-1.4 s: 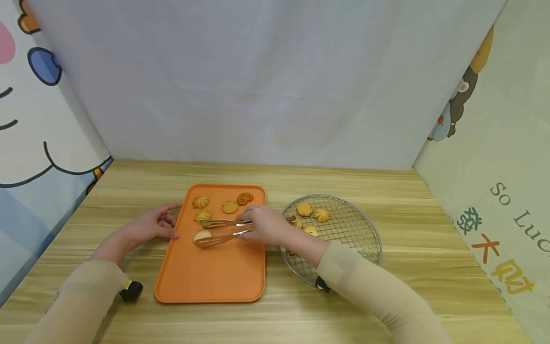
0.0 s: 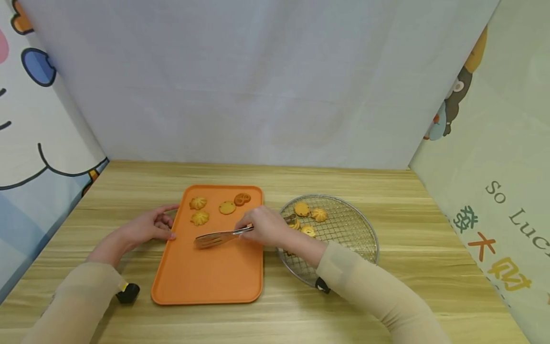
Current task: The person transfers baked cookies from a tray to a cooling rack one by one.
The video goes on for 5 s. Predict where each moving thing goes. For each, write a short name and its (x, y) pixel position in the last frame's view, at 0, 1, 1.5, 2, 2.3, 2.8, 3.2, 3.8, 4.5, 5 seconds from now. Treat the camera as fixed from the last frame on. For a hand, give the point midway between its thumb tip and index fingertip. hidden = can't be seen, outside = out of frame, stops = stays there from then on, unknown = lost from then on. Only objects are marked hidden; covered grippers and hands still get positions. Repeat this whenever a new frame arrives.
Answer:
metal tongs: (232, 234) (255, 215) (278, 204) (309, 200) (326, 200) (344, 202) (354, 212) (356, 225) stops
smooth pale round cookie: (202, 240) (228, 219) (248, 206) (278, 200) (295, 197) (316, 199) (327, 210) (330, 224) stops
right hand: (236, 230) (262, 213) (284, 204) (313, 201) (329, 201) (345, 205) (352, 213) (355, 223) stops

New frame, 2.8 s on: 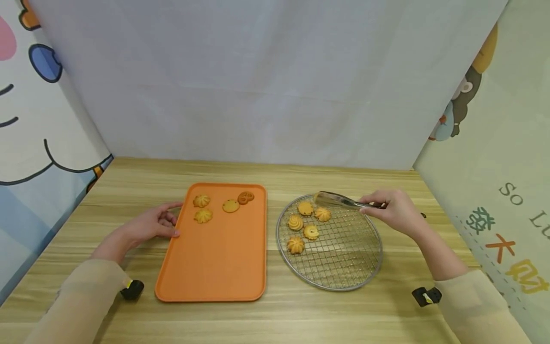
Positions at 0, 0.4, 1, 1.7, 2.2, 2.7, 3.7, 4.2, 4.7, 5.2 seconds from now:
metal tongs: (351, 202) (361, 212) (363, 225) (362, 228) (363, 226) (364, 225) (357, 214) (349, 199) (334, 190) (311, 184)
smooth pale round cookie: (321, 198) (333, 209) (335, 224) (334, 229) stops
right hand: (351, 205) (359, 213) (362, 224) (359, 227) (360, 226) (360, 224) (354, 213) (347, 201) (333, 192) (311, 185)

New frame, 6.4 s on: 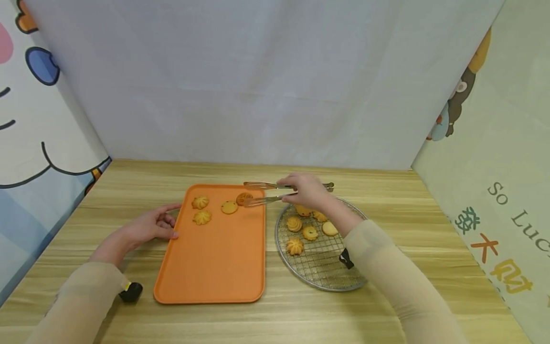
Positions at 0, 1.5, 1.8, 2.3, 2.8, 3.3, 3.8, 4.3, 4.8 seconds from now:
metal tongs: (278, 192) (271, 194) (271, 194) (273, 194) (274, 194) (280, 193) (281, 192) (273, 194) (263, 196)
brown pretzel-shaped cookie: (244, 199) (244, 199) (244, 199) (243, 200) (245, 202) (248, 202) (232, 204) stops
right hand: (275, 190) (269, 191) (269, 191) (272, 192) (274, 192) (279, 192) (280, 191) (273, 193) (262, 195)

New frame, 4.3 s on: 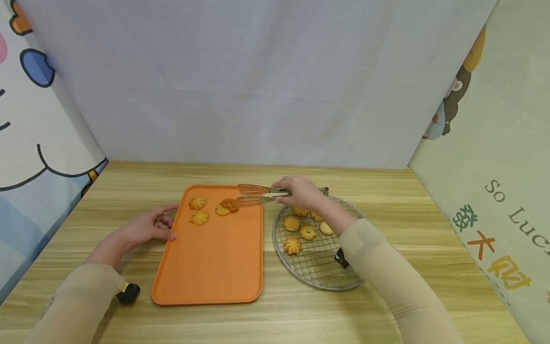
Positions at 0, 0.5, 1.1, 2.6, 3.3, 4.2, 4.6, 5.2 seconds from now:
metal tongs: (271, 194) (260, 197) (259, 198) (270, 197) (282, 186) (311, 173) (328, 179) (352, 200)
brown pretzel-shaped cookie: (229, 204) (229, 204) (229, 205) (239, 199) (247, 188) (275, 171) (290, 175) (315, 195)
right hand: (270, 193) (259, 196) (257, 198) (271, 196) (281, 187) (312, 175) (330, 181) (352, 201)

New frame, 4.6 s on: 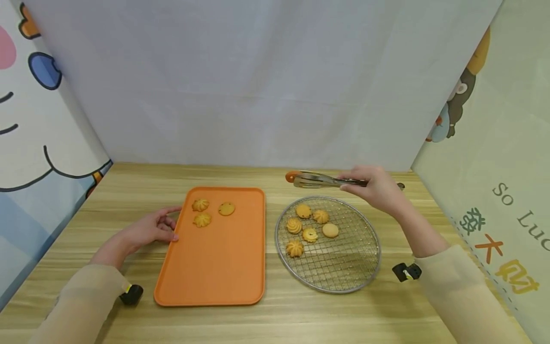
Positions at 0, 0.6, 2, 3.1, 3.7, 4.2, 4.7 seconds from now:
metal tongs: (331, 182) (355, 202) (350, 249) (352, 244) (347, 233) (340, 209) (334, 190)
brown pretzel-shaped cookie: (293, 177) (317, 197) (315, 255) stops
right hand: (332, 183) (355, 203) (347, 244) (349, 240) (345, 230) (339, 210) (334, 192)

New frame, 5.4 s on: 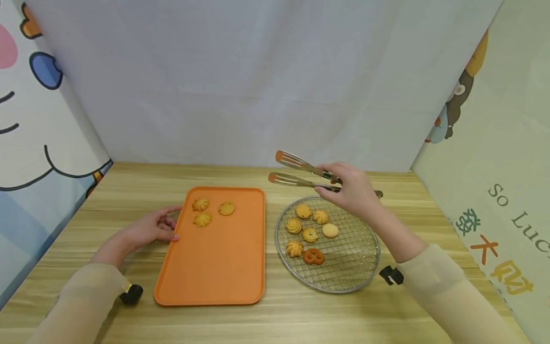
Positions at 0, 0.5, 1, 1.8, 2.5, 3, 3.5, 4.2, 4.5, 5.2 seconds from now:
metal tongs: (308, 176) (283, 182) (261, 196) (256, 206) (253, 205) (253, 204) (254, 205) (260, 200) (264, 196) (280, 191)
flat scalloped golden cookie: (226, 208) (226, 208) (226, 208) (226, 208) (226, 208) (227, 207) (228, 206) (231, 203) (236, 198) (251, 193)
right hand: (310, 179) (286, 184) (265, 197) (256, 204) (251, 203) (253, 203) (254, 202) (259, 200) (264, 196) (282, 190)

